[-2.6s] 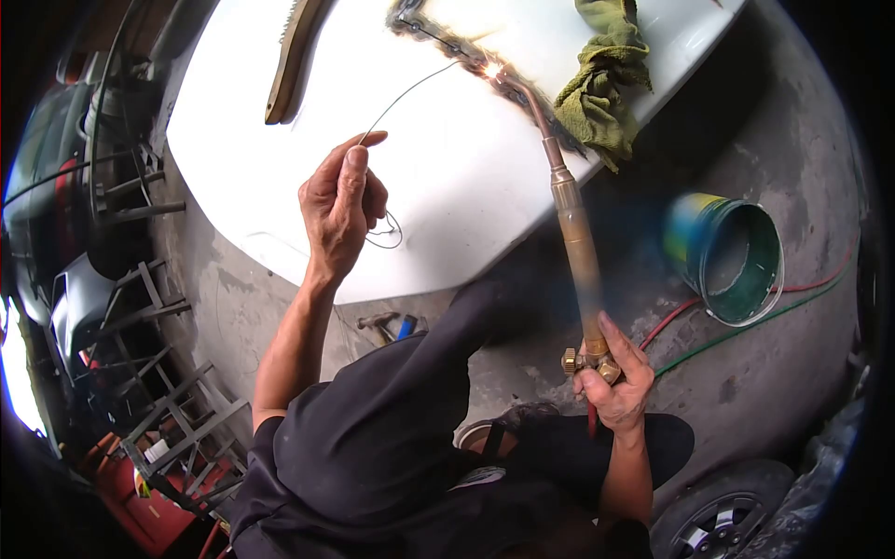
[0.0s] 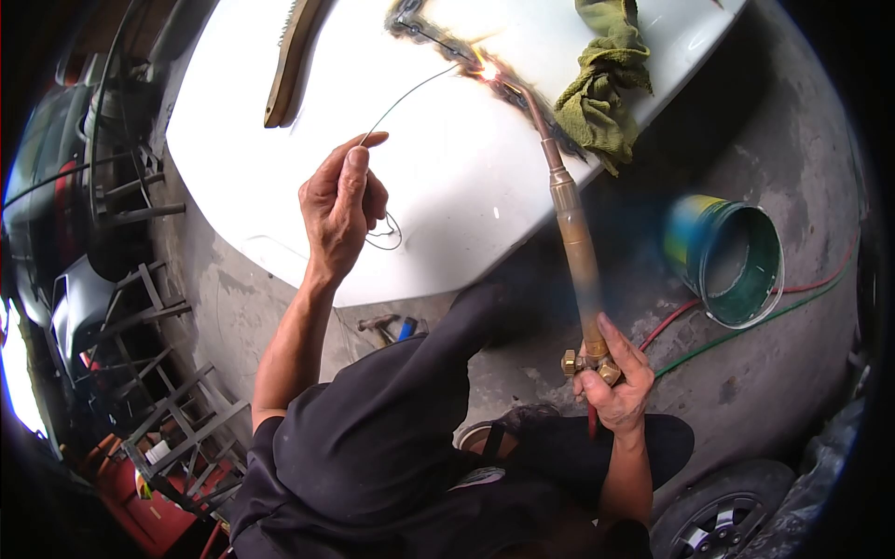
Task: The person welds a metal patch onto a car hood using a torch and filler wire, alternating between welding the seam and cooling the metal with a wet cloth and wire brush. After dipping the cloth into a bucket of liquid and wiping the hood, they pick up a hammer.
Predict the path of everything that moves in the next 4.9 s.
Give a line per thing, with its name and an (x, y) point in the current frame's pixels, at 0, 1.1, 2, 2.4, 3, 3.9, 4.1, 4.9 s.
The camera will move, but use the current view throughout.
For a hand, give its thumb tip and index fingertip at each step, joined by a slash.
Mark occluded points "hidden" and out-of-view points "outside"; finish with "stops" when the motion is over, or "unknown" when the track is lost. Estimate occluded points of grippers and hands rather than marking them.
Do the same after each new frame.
brass welding torch: (575, 238) (774, 271) (781, 343) (782, 329) (807, 345) (795, 347) (798, 343) (810, 350)
green cloth: (604, 84) (604, 84) (636, 66) (539, 90) (614, 386) (615, 194) (611, 183) (616, 375)
right hand: (583, 378)/(598, 313) (688, 428)/(741, 357) (695, 464)/(743, 413) (701, 460)/(743, 402) (713, 471)/(755, 414) (701, 473)/(744, 418) (703, 471)/(746, 416) (709, 475)/(753, 422)

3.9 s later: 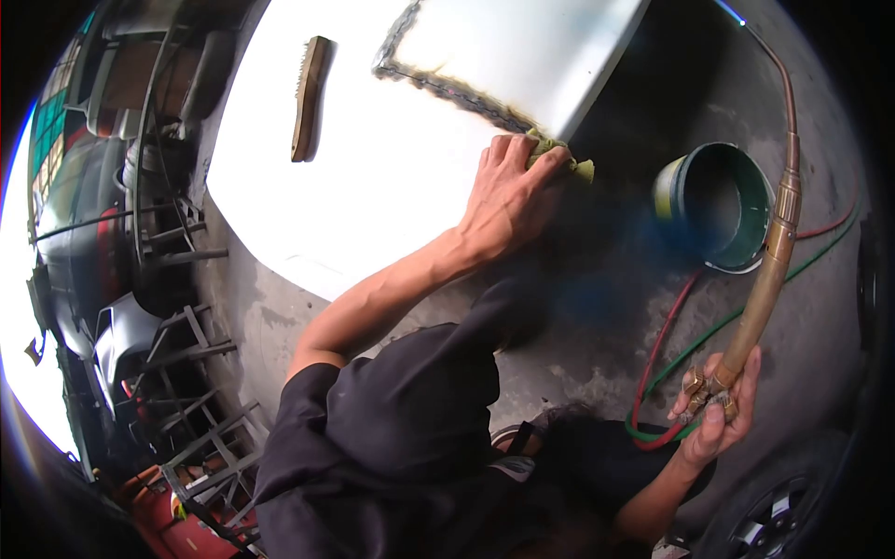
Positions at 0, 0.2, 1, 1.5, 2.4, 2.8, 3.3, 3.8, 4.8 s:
brass welding torch: (782, 238) (782, 231) (799, 233) (790, 236) (789, 227) (788, 228) (788, 231) (797, 225) (792, 240)
green cloth: (555, 154) (555, 149) (615, 334) (587, 299) (582, 219) (595, 223) (475, 94) (606, 277) (546, 144)
left hand: (553, 191)/(568, 156) (554, 183)/(572, 159) (578, 277)/(607, 271) (587, 279)/(609, 280) (570, 234)/(576, 209) (578, 235)/(591, 209) (461, 106)/(470, 92) (576, 262)/(603, 252) (539, 188)/(562, 164)

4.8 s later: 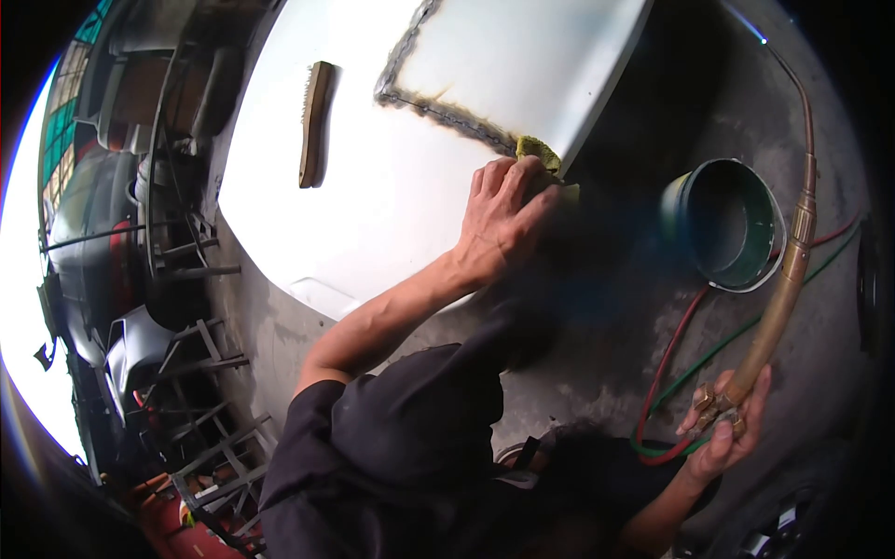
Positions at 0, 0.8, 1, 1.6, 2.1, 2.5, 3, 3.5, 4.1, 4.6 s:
brass welding torch: (797, 259) (800, 263) (800, 254) (813, 283) (805, 279) (805, 267) (798, 269) (798, 265) (802, 274) (802, 284)
green cloth: (545, 168) (375, 89) (565, 164) (533, 201) (571, 269) (562, 233) (564, 199) (542, 157) (467, 106) (604, 274)
left hand: (539, 214)/(561, 190) (408, 102)/(414, 94) (541, 204)/(561, 197) (497, 192)/(507, 173) (555, 262)/(565, 251) (549, 235)/(557, 226) (554, 226)/(566, 216) (547, 210)/(565, 184) (470, 141)/(486, 128) (569, 295)/(591, 280)

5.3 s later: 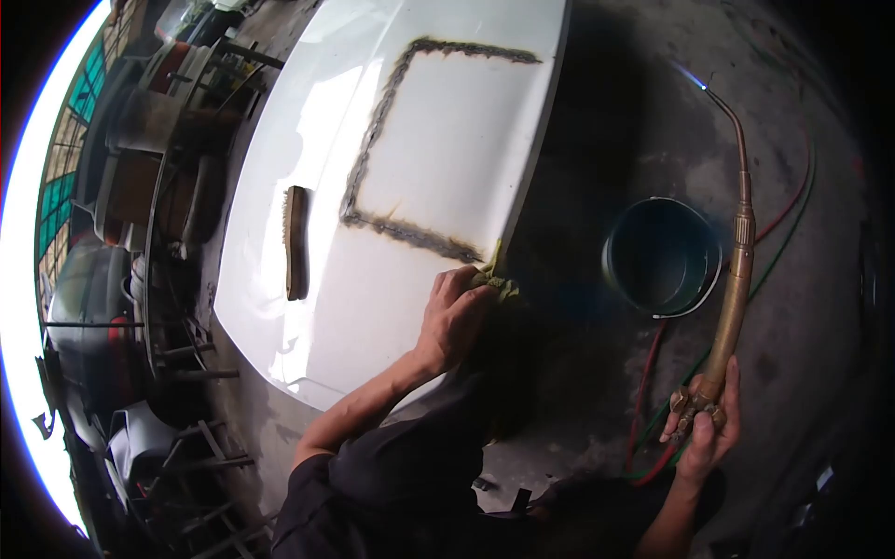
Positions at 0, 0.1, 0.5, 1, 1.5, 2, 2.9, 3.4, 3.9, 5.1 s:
brass welding torch: (741, 266) (740, 266) (741, 269) (739, 273) (742, 262) (741, 270) (746, 248) (736, 265) (727, 251) (743, 246)
green cloth: (492, 279) (501, 283) (504, 275) (387, 209) (564, 338) (518, 305) (536, 268) (381, 191) (566, 302) (544, 267)
left hand: (484, 305)/(492, 287) (489, 311)/(498, 293) (493, 310)/(503, 291) (379, 230)/(382, 216) (521, 378)/(549, 357) (497, 331)/(509, 306) (499, 318)/(517, 299) (384, 228)/(390, 208) (504, 357)/(518, 335) (485, 316)/(504, 299)
right hand: (705, 415)/(729, 352) (704, 417)/(727, 353) (702, 419)/(730, 356) (702, 418)/(728, 355) (702, 417)/(730, 354) (702, 418)/(729, 356) (708, 410)/(730, 352) (706, 404)/(730, 350) (705, 398)/(729, 346) (710, 397)/(734, 343)

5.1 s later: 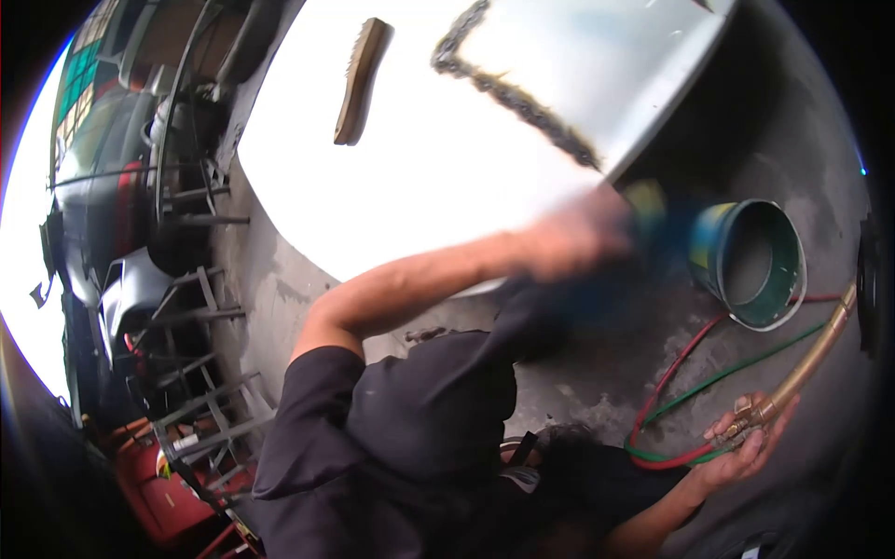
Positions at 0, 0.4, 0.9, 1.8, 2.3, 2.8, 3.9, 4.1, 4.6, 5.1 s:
brass welding torch: (839, 319) (801, 378) (805, 366) (835, 369) (836, 390) (840, 377) (839, 349) (838, 348) (837, 353) (815, 400)
green cloth: (642, 207) (577, 151) (557, 146) (552, 139) (477, 71) (632, 294) (473, 62) (644, 265) (427, 60) (505, 183)
left hand: (593, 237)/(623, 228) (561, 191)/(574, 148) (374, 134)/(354, 112) (566, 185)/(602, 140) (489, 91)/(496, 76) (621, 318)/(657, 311) (490, 89)/(507, 72) (596, 280)/(633, 272) (450, 79)/(459, 69) (563, 222)/(584, 208)
right hand: (761, 433)/(791, 392) (761, 435)/(782, 399) (761, 437)/(782, 397) (757, 462)/(789, 423) (753, 478)/(786, 443) (753, 472)/(793, 428) (754, 456)/(789, 415) (758, 454)/(790, 411) (756, 455)/(789, 414) (755, 469)/(788, 428)

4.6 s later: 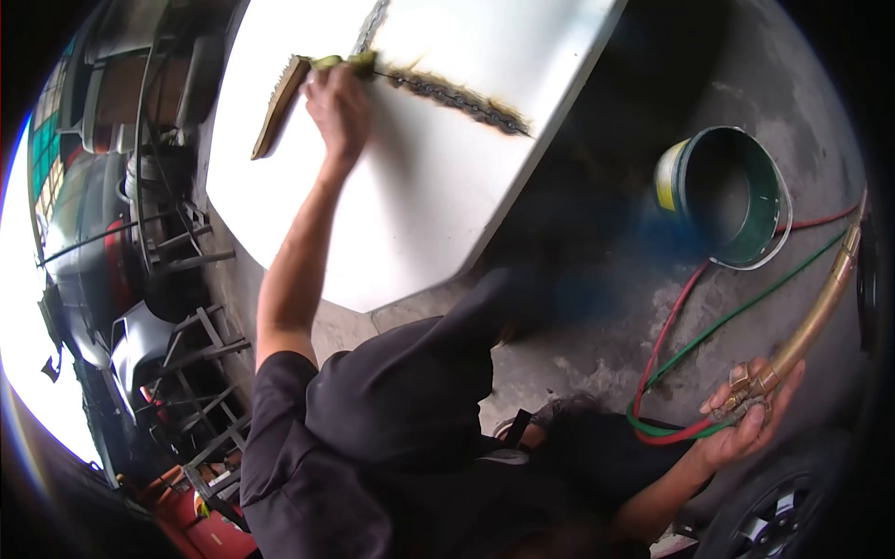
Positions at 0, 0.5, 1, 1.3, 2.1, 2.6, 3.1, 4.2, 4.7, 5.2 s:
brass welding torch: (839, 277) (823, 334) (831, 302) (850, 258) (727, 131) (654, 127) (596, 148) (539, 155) (494, 174) (485, 172)
thin filler wire: hidden (646, 233) hidden hidden (300, 199) (295, 141) (296, 138) (287, 135) (299, 134) (300, 135)
green cloth: (350, 66) (443, 166) (434, 180) (434, 180) (301, 121) (268, 122) stops
left hand: (363, 80)/(370, 68) (491, 192)/(508, 173) (606, 262)/(622, 251) (575, 252)/(603, 243) (290, 163)/(296, 116) (300, 141)/(313, 136) (299, 140)/(312, 135) (290, 139)/(304, 135) (302, 138)/(314, 137) (301, 139)/(315, 137)
right hand: (762, 408)/(795, 354) (763, 424)/(798, 370) (754, 419)/(792, 367) (763, 410)/(804, 348) (674, 365)/(722, 274) (618, 359)/(662, 265) (592, 356)/(617, 268) (568, 330)/(572, 242) (538, 303)/(530, 225) (528, 289)/(518, 215)

